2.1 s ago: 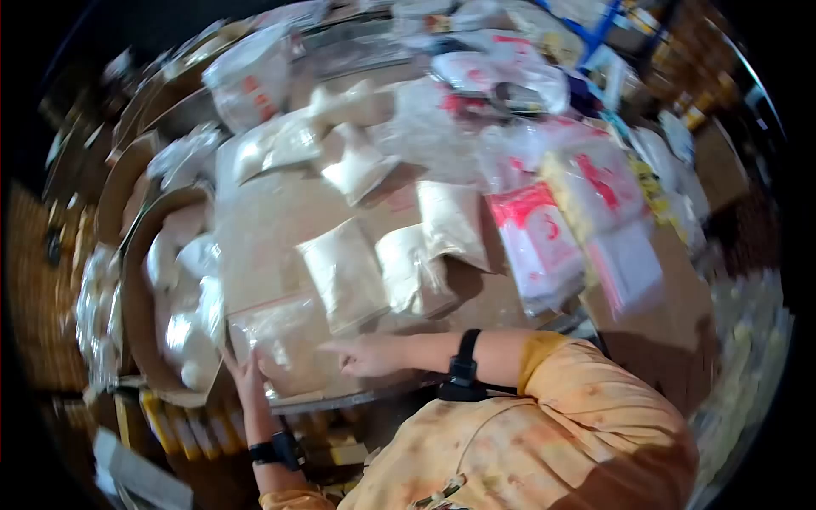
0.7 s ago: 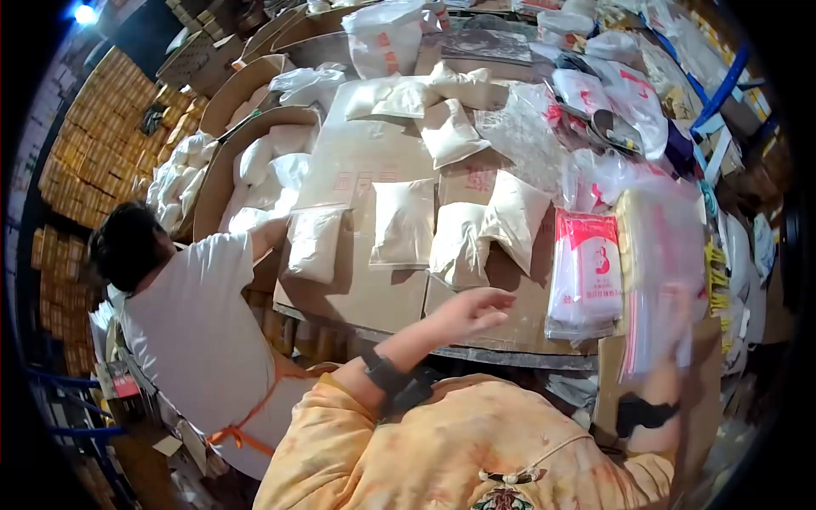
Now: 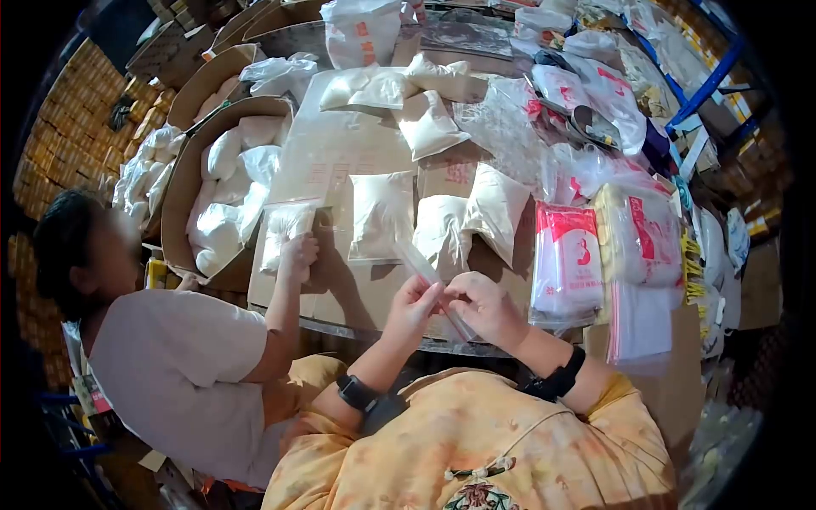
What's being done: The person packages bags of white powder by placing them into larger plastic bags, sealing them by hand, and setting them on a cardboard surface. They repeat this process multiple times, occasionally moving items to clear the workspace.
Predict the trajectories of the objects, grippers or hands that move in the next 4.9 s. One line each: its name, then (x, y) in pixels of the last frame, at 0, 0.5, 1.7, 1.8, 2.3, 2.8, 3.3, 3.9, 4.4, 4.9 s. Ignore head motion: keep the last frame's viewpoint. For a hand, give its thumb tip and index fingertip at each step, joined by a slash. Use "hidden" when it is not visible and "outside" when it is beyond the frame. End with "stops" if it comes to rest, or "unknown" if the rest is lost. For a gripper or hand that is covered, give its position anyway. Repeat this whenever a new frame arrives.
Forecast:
bag of white powder: (496, 208) (496, 208) (496, 208) (496, 208) (496, 208) (496, 208) (512, 218) (479, 288) (489, 296) (518, 313)
clear zip bag with red stripe: (432, 288) (433, 272) (434, 294) (434, 289) (446, 295) (414, 299) (393, 330) (408, 336) (374, 304) (420, 263)
left hand: (437, 284)/(441, 287) (461, 294)/(463, 295) (463, 304)/(460, 315) (461, 299)/(457, 313) (425, 307)/(418, 302) (381, 300)/(377, 295) (367, 334)/(363, 337) (379, 343)/(374, 345) (348, 310)/(343, 310) (405, 267)/(395, 267)
right hand: (458, 302)/(452, 290) (467, 305)/(462, 282) (465, 307)/(464, 305) (461, 307)/(464, 306) (474, 298)/(478, 300) (482, 252)/(491, 229) (541, 228)/(538, 223) (483, 248)/(480, 250) (493, 285)/(494, 284) (539, 338)/(534, 320)

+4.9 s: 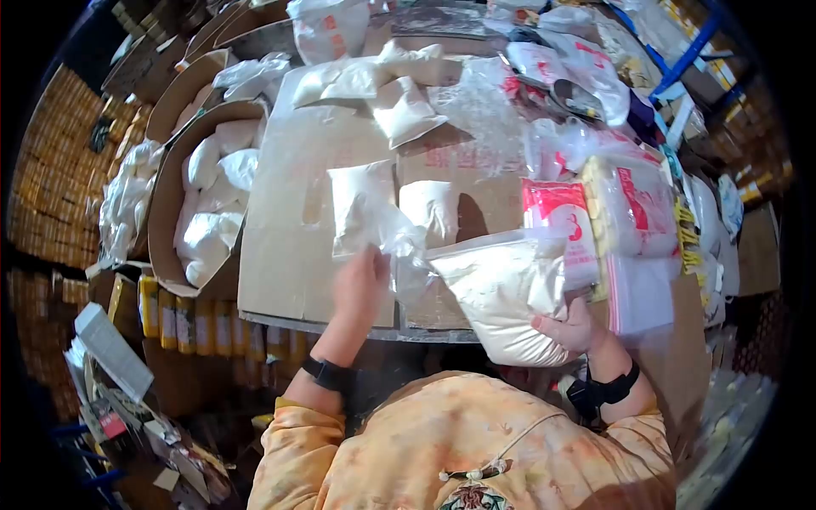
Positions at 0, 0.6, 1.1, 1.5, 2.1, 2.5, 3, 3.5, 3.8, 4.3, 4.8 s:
bag of white powder: (509, 297) (479, 309) (467, 304) (480, 298) (469, 309) (460, 275) (470, 301) (496, 283) (501, 282) (504, 262) (496, 268)
clear zip bag with red stripe: (402, 252) (446, 268) (462, 253) (459, 247) (471, 253) (468, 237) (470, 265) (489, 294) (493, 287) (495, 270) (487, 274)
left hand: (387, 258)/(376, 260) (447, 277)/(437, 273) (484, 276)/(483, 273) (453, 300)/(452, 292) (441, 297)/(437, 292) (435, 285)/(434, 280) (445, 294)/(449, 300) (464, 277)/(473, 289) (455, 272)/(454, 293) (474, 275)/(466, 262) (463, 293)/(463, 291)
right hand: (534, 321)/(527, 303) (475, 315)/(482, 308) (466, 288)/(467, 285) (492, 278)/(495, 273) (493, 291)/(494, 298) (492, 276)/(495, 276) (490, 289)/(477, 288) (509, 280)/(504, 290) (532, 281)/(534, 295) (514, 296)/(518, 281) (517, 288)/(515, 287)

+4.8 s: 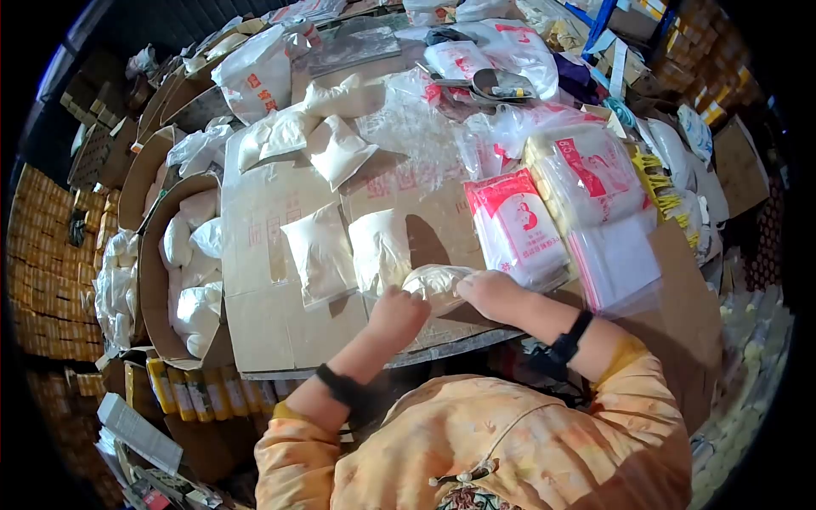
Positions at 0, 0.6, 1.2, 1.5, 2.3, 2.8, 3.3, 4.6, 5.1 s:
bag of white powder: (436, 288) (449, 322) (448, 322) (450, 321) (443, 320) (437, 317) (441, 314) (447, 310) (446, 307)
clear zip bag with red stripe: (436, 293) (449, 324) (449, 325) (452, 323) (443, 318) (443, 315) stops
left hand: (416, 317)/(417, 314) (417, 345)/(419, 341) (420, 321)/(416, 308) (415, 322)/(416, 316) (420, 312)/(415, 305) (410, 311)/(405, 302) (408, 330)/(414, 320) (387, 316)/(383, 311) (430, 320)/(437, 303)
right hand: (469, 298)/(468, 297) (488, 323)/(488, 322) (473, 306)/(476, 302) (488, 294)/(490, 293) (449, 292)/(449, 290) (450, 331)/(452, 328) (446, 332)/(445, 329) (507, 305)/(505, 291) (468, 322)/(464, 297)

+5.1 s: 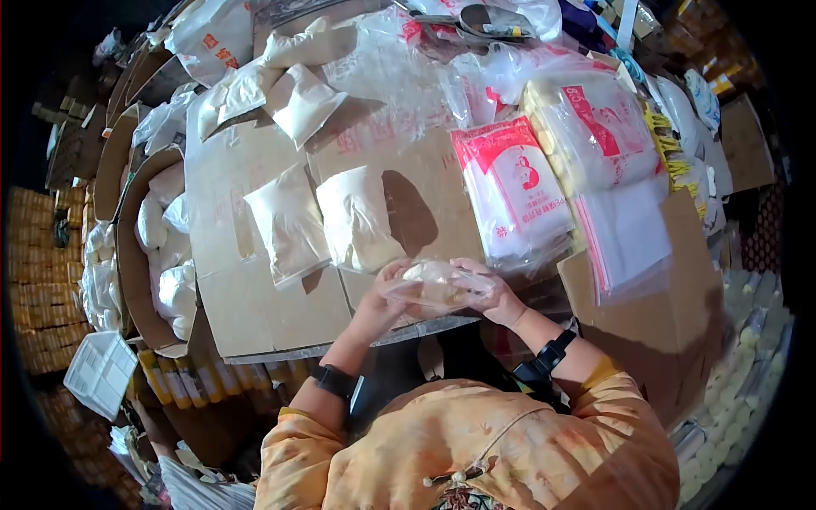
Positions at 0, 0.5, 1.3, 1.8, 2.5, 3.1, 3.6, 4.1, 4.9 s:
bag of white powder: (431, 286) (418, 291) (382, 309) (377, 314) (384, 314) (396, 313) (403, 314) (409, 310) (420, 296)
clear zip bag with red stripe: (431, 289) (417, 295) (369, 311) (362, 315) (375, 315) (388, 315) (396, 316) (404, 311) (418, 298)
left hand: (412, 304)/(420, 283) (383, 301)/(389, 297) (363, 293)/(370, 296) (359, 293)/(364, 295) (365, 293)/(368, 294) (371, 294)/(371, 293) (375, 297)/(373, 291) (378, 296)/(377, 291) (368, 301)/(366, 293)
right hand: (458, 302)/(452, 272) (457, 286)/(449, 280) (387, 292)/(384, 272) (369, 296)/(386, 286) (370, 297)/(378, 290) (373, 297)/(378, 291) (384, 295)/(388, 290) (388, 295)/(390, 288) (484, 261)/(484, 254)

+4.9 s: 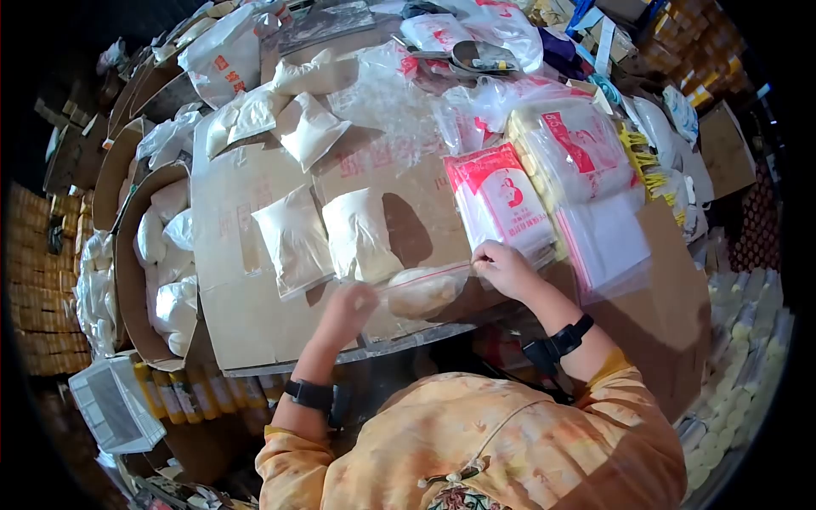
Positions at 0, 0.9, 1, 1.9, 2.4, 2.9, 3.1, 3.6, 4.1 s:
bag of white powder: (423, 292) (408, 300) (407, 301) (369, 330) (255, 319) (216, 240) stops
clear zip bag with red stripe: (423, 291) (409, 303) (408, 304) (363, 325) (257, 318) (216, 240) stops
left hand: (374, 304)/(372, 296) (360, 317)/(359, 311) (362, 316)/(362, 310) (374, 346)/(385, 336) (256, 342)/(257, 328) (250, 282)/(247, 268) (259, 300)/(256, 283) (274, 329)/(272, 319) (330, 346)/(329, 334)
right hand: (476, 265)/(476, 260) (464, 273)/(465, 272) (469, 269)/(469, 269) (394, 334)/(379, 306) (362, 333)/(350, 302) (420, 338)/(427, 316) (472, 341)/(481, 329) (598, 269)/(601, 253) (607, 263)/(608, 262)

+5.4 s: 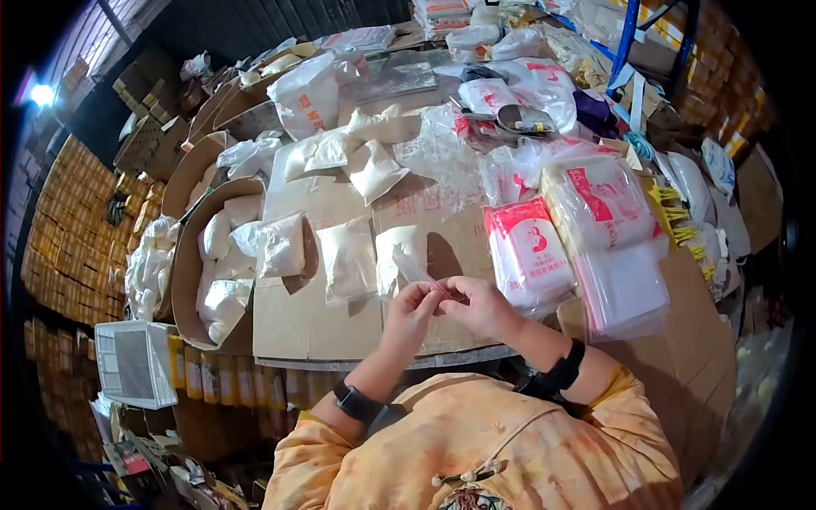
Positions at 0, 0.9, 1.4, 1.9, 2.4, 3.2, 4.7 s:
bag of white powder: (400, 260) (400, 260) (400, 260) (396, 260) (423, 287) (444, 324) (398, 318)
clear zip bag with red stripe: (418, 274) (430, 301) (388, 292) (338, 302) (311, 319) (340, 289) (349, 256)
left hand: (437, 291)/(441, 293) (438, 309)/(439, 312) (386, 293)/(392, 305) (308, 310)/(307, 307) (285, 317)/(286, 325) (311, 309)/(307, 302) (391, 289)/(390, 279)
right hand: (442, 304)/(440, 293) (444, 306)/(447, 308) (398, 299)/(399, 305) (395, 280)/(399, 273) (409, 273)/(427, 252) (444, 330)/(451, 319) (400, 321)/(403, 318)

